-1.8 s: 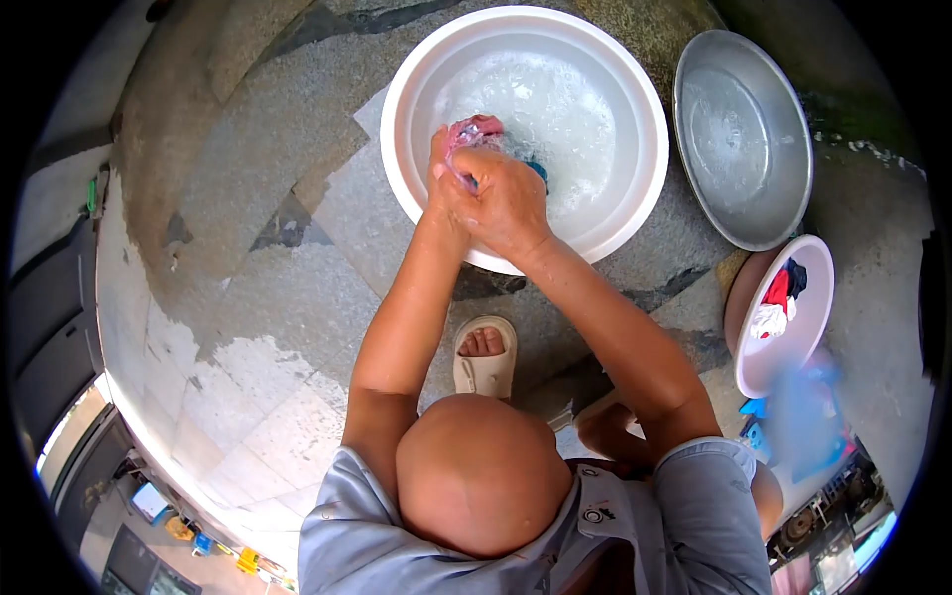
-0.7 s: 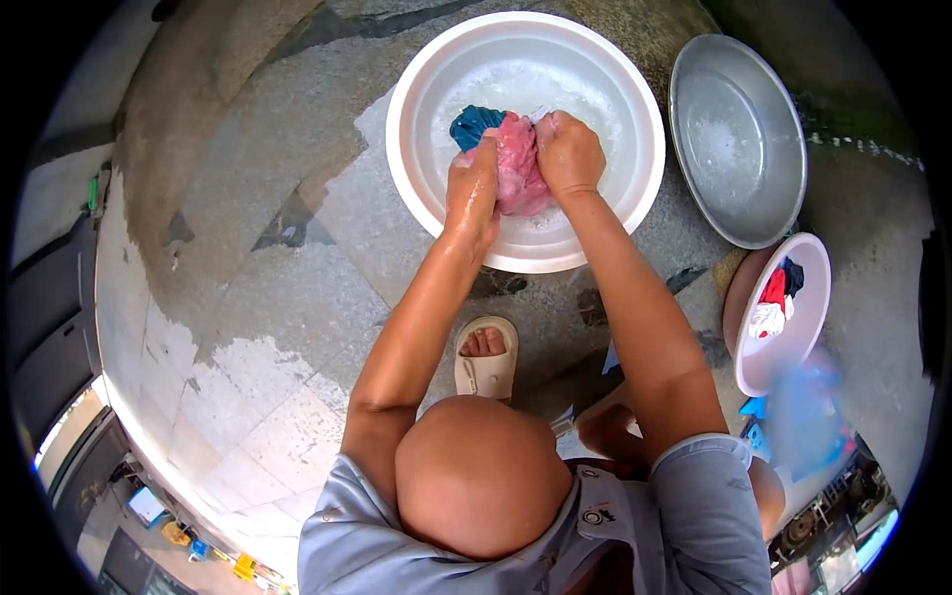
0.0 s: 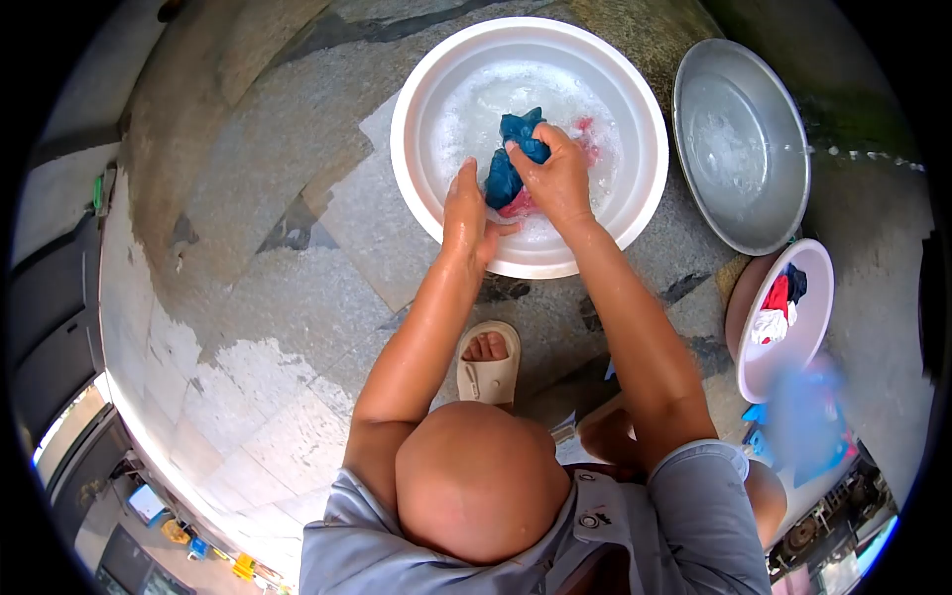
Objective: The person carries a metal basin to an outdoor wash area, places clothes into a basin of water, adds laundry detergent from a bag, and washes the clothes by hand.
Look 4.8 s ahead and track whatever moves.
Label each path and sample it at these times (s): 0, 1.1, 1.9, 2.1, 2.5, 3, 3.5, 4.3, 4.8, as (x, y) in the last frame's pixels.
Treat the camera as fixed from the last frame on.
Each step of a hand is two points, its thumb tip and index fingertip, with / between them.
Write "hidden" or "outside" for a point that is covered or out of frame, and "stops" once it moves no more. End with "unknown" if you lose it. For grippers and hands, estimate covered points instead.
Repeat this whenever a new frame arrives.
pink garment: (524, 196) (505, 134) (478, 161) (520, 127) (495, 142) (509, 132) (490, 145) (492, 140) (515, 165)
teal garment: (513, 155) (504, 182) (530, 181) (534, 181) (502, 174) (539, 168) (516, 217) (546, 145) (561, 110)
left hand: (476, 166)/(483, 171) (481, 144)/(504, 142) (478, 143)/(498, 135) (491, 135)/(505, 128) (477, 138)/(503, 139) (479, 146)/(487, 147) (478, 157)/(495, 146) (475, 150)/(495, 141) (477, 167)/(480, 149)
right hand: (511, 149)/(529, 155) (491, 161)/(511, 172) (473, 165)/(488, 176) (558, 119)/(555, 130) (502, 169)/(518, 143) (577, 108)/(587, 104) (488, 159)/(510, 167) (474, 168)/(488, 170) (575, 137)/(592, 111)

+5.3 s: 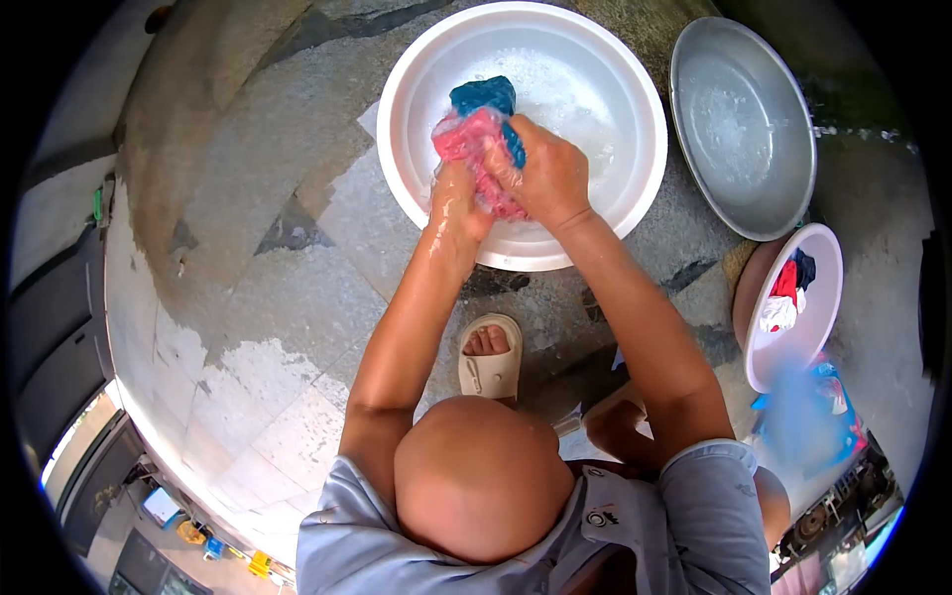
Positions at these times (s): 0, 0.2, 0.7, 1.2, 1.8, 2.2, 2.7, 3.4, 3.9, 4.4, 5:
pink garment: (479, 158) (511, 140) (477, 149) (499, 160) (509, 167) (476, 153) (491, 156) (527, 152) (519, 132) (539, 160) (516, 156)
teal garment: (491, 107) (548, 80) (562, 133) stops
left hand: (470, 130)/(484, 121) (456, 127)/(471, 117) (461, 142)/(468, 134) (486, 145)/(506, 143) (464, 125)/(481, 123) (460, 137)/(472, 130) (472, 139)/(501, 136) (491, 141)/(482, 106) (456, 106)/(411, 71) (527, 141)/(507, 143) (514, 150)/(503, 162)
right hand: (488, 148)/(512, 133) (575, 118)/(587, 105) (503, 150)/(504, 129) (483, 157)/(498, 163) (532, 103)/(546, 127) (493, 161)/(494, 132) (454, 171)/(478, 172) (591, 95)/(588, 100) (557, 82)/(573, 68) (539, 117)/(555, 119) (539, 114)/(534, 98)

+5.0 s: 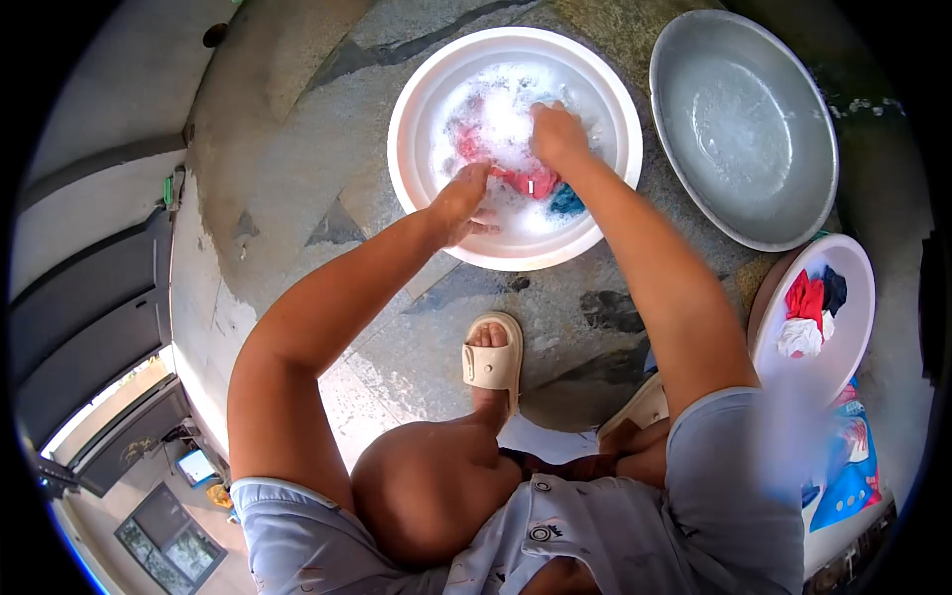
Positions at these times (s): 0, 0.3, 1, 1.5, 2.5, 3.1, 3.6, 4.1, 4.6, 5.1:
pink garment: (509, 168) (474, 152) (483, 176) (503, 151) (529, 148) (531, 172) (497, 148) (533, 160) (473, 177) (519, 159)
teal garment: (567, 198) (548, 175) (513, 146) (520, 98) hidden hidden (548, 184) (541, 201) (532, 221) hidden
left hand: (494, 163)/(495, 174) (470, 165)/(487, 159) (466, 149)/(479, 149) (463, 135)/(484, 123) (463, 164)/(471, 172) (511, 150)/(526, 137) (471, 160)/(493, 162) (495, 140)/(516, 131) (478, 172)/(501, 158) (487, 161)/(486, 156)
right hand: (534, 128)/(532, 114) (438, 219)/(446, 203) (454, 152)/(457, 142) (509, 98)/(513, 95) (540, 105)/(552, 99) (544, 103)/(548, 122) (465, 187)/(477, 174) (546, 94)/(559, 106) (433, 256)/(445, 247) (554, 121)/(562, 123)

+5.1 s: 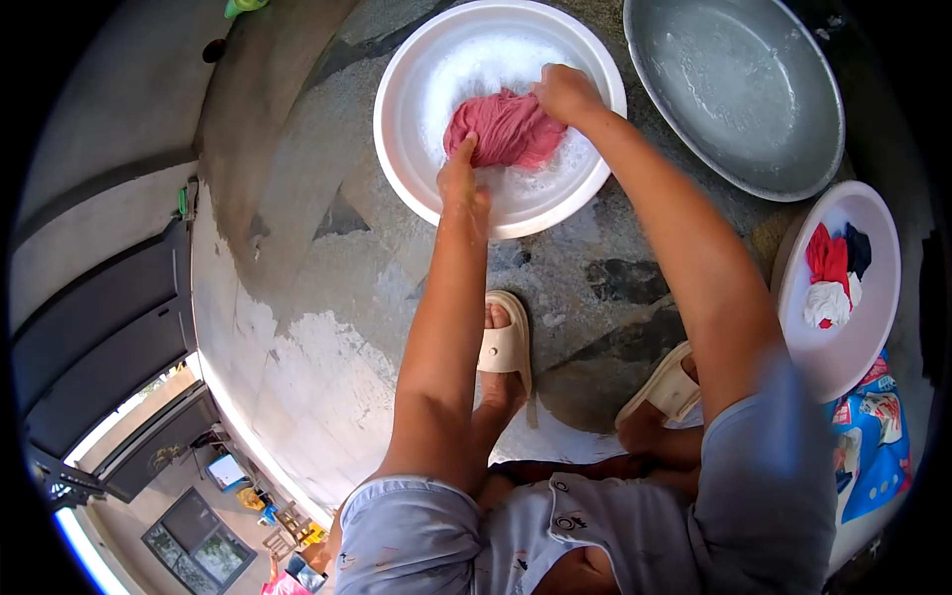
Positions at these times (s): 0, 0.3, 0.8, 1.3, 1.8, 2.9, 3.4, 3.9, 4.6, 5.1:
pink garment: (504, 129) (502, 139) (462, 159) (503, 129) (494, 134) (510, 111) (431, 164) (506, 110) (464, 141) (475, 135)
teal garment: hidden hidden hidden hidden hidden hidden (496, 141) (567, 132) (542, 150) (523, 163)
left hand: (471, 133)/(472, 130) (467, 142)/(471, 146) (457, 119)/(478, 116) (467, 139)/(483, 137) (459, 112)/(484, 100) (459, 95)/(485, 85) (434, 133)/(464, 124) (447, 101)/(480, 93) (434, 136)/(463, 156) (426, 115)/(465, 110)
right hand: (534, 86)/(544, 88) (528, 93)/(542, 83) (460, 127)/(453, 112) (531, 97)/(531, 89) (488, 68)/(500, 69) (537, 79)/(538, 80) (420, 180)/(428, 168) (527, 55)/(535, 57) (450, 131)/(464, 123) (490, 76)/(500, 84)

